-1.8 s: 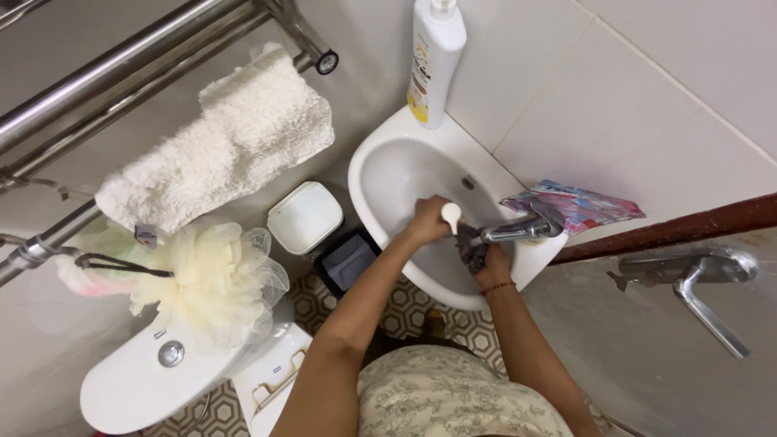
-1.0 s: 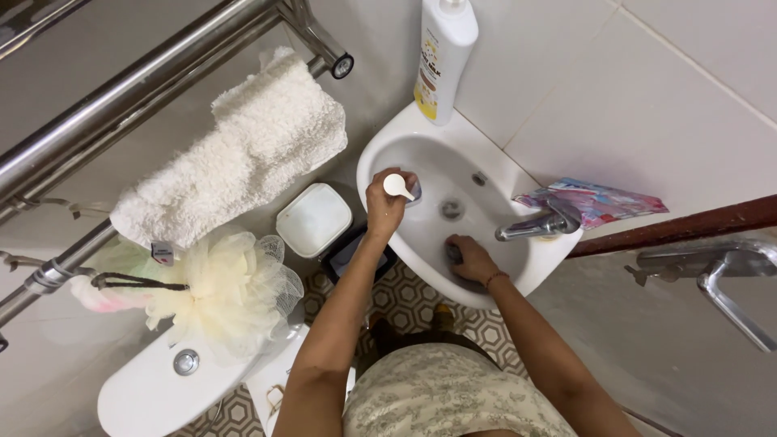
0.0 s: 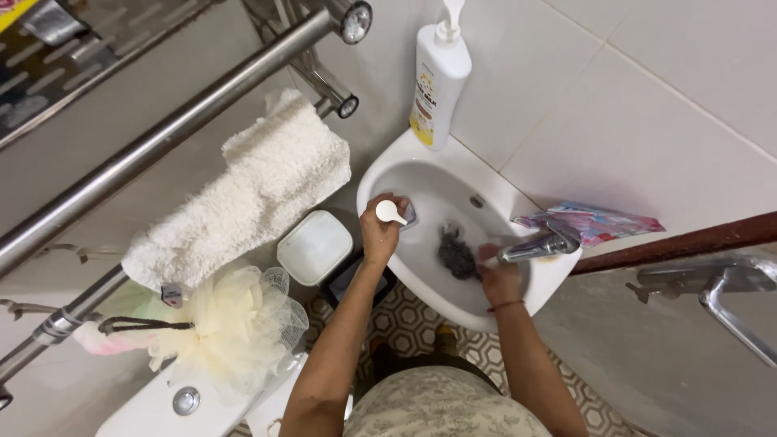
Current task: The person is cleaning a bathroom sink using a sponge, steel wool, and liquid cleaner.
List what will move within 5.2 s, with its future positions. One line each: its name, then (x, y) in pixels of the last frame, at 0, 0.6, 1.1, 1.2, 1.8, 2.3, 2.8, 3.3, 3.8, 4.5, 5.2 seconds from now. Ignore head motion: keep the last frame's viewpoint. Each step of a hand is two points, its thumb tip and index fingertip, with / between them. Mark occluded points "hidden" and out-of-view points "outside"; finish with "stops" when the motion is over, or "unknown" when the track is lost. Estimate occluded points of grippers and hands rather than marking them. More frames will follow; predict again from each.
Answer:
clear purple soap pump bottle: (401, 214) (395, 203) (407, 199) (413, 192) (427, 158) (425, 156) (435, 149) (429, 152) (409, 160) (428, 133) (433, 145)
tall white pump bottle: (438, 85) (438, 85) (438, 85) (438, 85) (444, 84) (443, 79) (448, 78) (451, 90) (417, 118) (440, 79) (466, 86)
left hand: (406, 202)/(400, 198) (400, 193)/(395, 190) (410, 163)/(409, 164) (419, 147)/(415, 146) (467, 109)/(410, 54) (464, 105)/(420, 54) (479, 93)/(416, 25) (473, 107)/(425, 35) (443, 133)/(391, 70) (468, 102)/(418, 30) (480, 108)/(444, 29)
right hand: (504, 254)/(501, 251) (480, 156)/(475, 151) (499, 249)/(497, 254) (497, 251)/(497, 257) (490, 257)/(490, 259) (470, 237)/(468, 234) (456, 180)/(473, 160) (438, 160)/(459, 127) (434, 173)/(444, 141) (424, 202)/(425, 183) (508, 254)/(502, 257)

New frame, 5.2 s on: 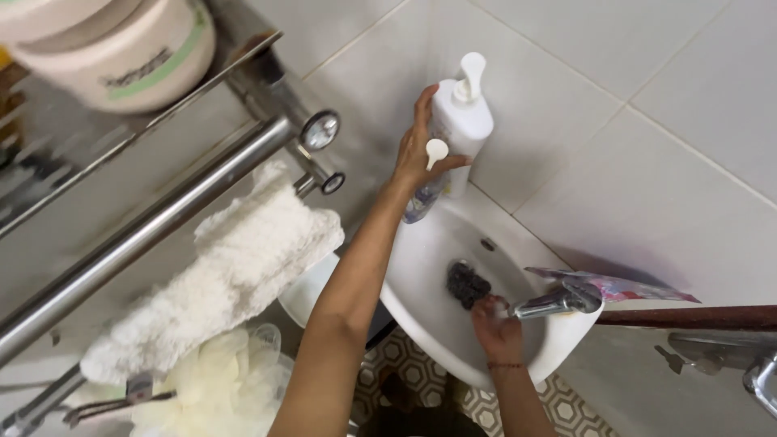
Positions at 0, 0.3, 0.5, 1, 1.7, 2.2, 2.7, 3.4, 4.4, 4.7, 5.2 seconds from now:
clear purple soap pump bottle: (425, 194) (403, 200) (398, 208) (468, 238) (516, 225) (504, 222) stops
dark steel wool scrubber: (467, 284) (467, 284) (467, 284) (467, 284) (467, 284) (467, 284) (467, 284) (475, 309) (475, 303) (475, 303) (482, 294)
tall white pump bottle: (460, 134) (461, 153) stops
left hand: (471, 161)/(431, 85) (443, 145)/(390, 89) (419, 147)/(376, 105) (499, 180)/(480, 184) (550, 182)/(512, 169) (509, 240)/(475, 214) (503, 297)/(505, 291) (497, 329)/(494, 302) (405, 302)/(397, 272) (420, 307)/(403, 273) (501, 330)/(500, 296)
right hand: (510, 301)/(503, 304) (438, 249)/(435, 240) (380, 246)/(390, 229) (489, 303)/(475, 300) (524, 320)/(512, 315) (513, 313)/(510, 312) (564, 321)/(561, 302) (513, 307)/(503, 306) (404, 339)/(403, 295) (436, 352)/(441, 323) (500, 300)/(495, 309)

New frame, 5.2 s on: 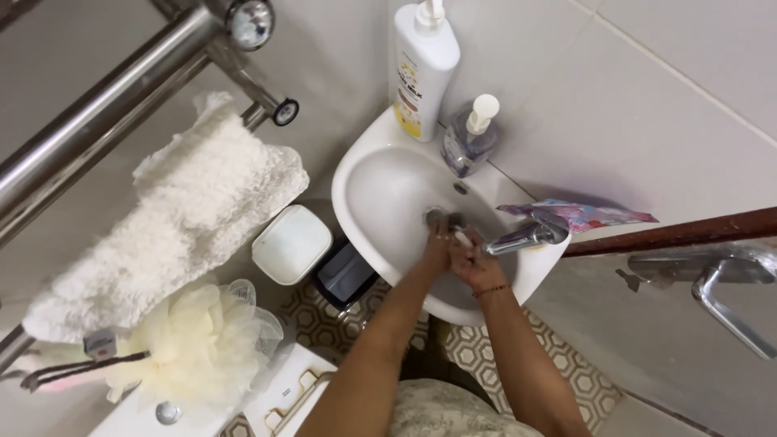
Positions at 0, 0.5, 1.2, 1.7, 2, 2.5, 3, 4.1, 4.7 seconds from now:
dark steel wool scrubber: (452, 226) (434, 234) (430, 223) (428, 223) (440, 226) (490, 274) (435, 243) (459, 244) (475, 227)
left hand: (472, 260)/(470, 227) (443, 253)/(440, 231) (479, 206)/(457, 178) (444, 256)/(450, 237) (455, 267)/(459, 257) (503, 299)/(506, 282) (451, 274)/(451, 258) (419, 243)/(412, 230) (406, 251)/(406, 242)
right hand: (469, 231)/(465, 239) (476, 219)/(467, 213) (492, 246)/(488, 238) (477, 264)/(478, 255) (524, 253)/(556, 228) (525, 254)/(552, 223) (524, 256)/(538, 217) (455, 255)/(456, 234) (439, 228)/(432, 213)

